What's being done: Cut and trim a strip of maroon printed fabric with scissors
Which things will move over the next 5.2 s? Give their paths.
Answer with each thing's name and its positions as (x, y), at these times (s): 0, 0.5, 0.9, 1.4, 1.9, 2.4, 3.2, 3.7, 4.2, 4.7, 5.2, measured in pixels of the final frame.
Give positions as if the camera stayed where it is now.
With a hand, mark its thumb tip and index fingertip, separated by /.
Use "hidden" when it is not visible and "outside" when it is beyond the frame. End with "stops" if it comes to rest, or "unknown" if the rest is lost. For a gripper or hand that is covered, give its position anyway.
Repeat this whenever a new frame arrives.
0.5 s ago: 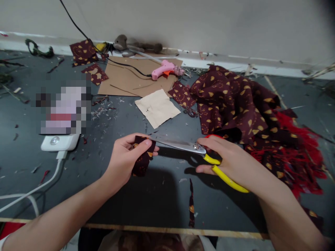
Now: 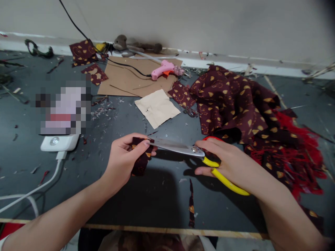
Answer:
scissors with red and yellow handles: (199, 152) (200, 153) (202, 153) (202, 153) (201, 152) (199, 154) (199, 153) (199, 154) (202, 139) (204, 135) (201, 141)
maroon printed fabric strip: (142, 158) (142, 158) (143, 159) (144, 159) (144, 161) (145, 161) (146, 163) (146, 164) (149, 164) (146, 165) (151, 170)
left hand: (150, 140)/(149, 141) (152, 143)/(150, 143) (153, 143)/(150, 142) (155, 144)/(153, 143) (157, 146)/(155, 144) (157, 147)/(158, 147) (159, 149)/(159, 149) (160, 149)/(159, 149) (162, 148)/(161, 147) (157, 145)/(159, 150) (159, 147)/(161, 148)
right hand: (193, 171)/(195, 150) (196, 170)/(197, 152) (197, 169)/(197, 152) (198, 170)/(198, 151) (197, 173)/(196, 151) (194, 171)/(196, 151) (195, 173)/(195, 151) (193, 170)/(194, 152) (198, 149)/(201, 137) (205, 144)/(203, 130) (205, 145)/(203, 148)

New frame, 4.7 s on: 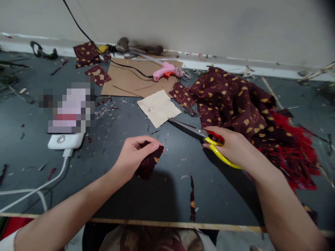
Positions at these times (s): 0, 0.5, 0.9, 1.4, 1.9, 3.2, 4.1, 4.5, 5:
maroon printed fabric strip: (150, 162) (155, 166) (163, 159) (167, 149) (164, 155) (168, 154) (170, 150) (174, 139) (176, 162)
left hand: (160, 143)/(161, 147) (162, 144)/(164, 145) (157, 138)/(154, 132) (154, 137)/(154, 134) (151, 138)/(153, 136) (160, 141)/(158, 136) (160, 138)/(157, 134) (163, 144)/(156, 141) unknown
right hand: (205, 142)/(203, 130) (205, 143)/(203, 146) (166, 166)/(168, 166) (182, 145)/(181, 145) (196, 138)/(195, 153) (172, 162)/(170, 141) (174, 158)/(172, 143) (184, 146)/(182, 140) (175, 159)/(175, 166)

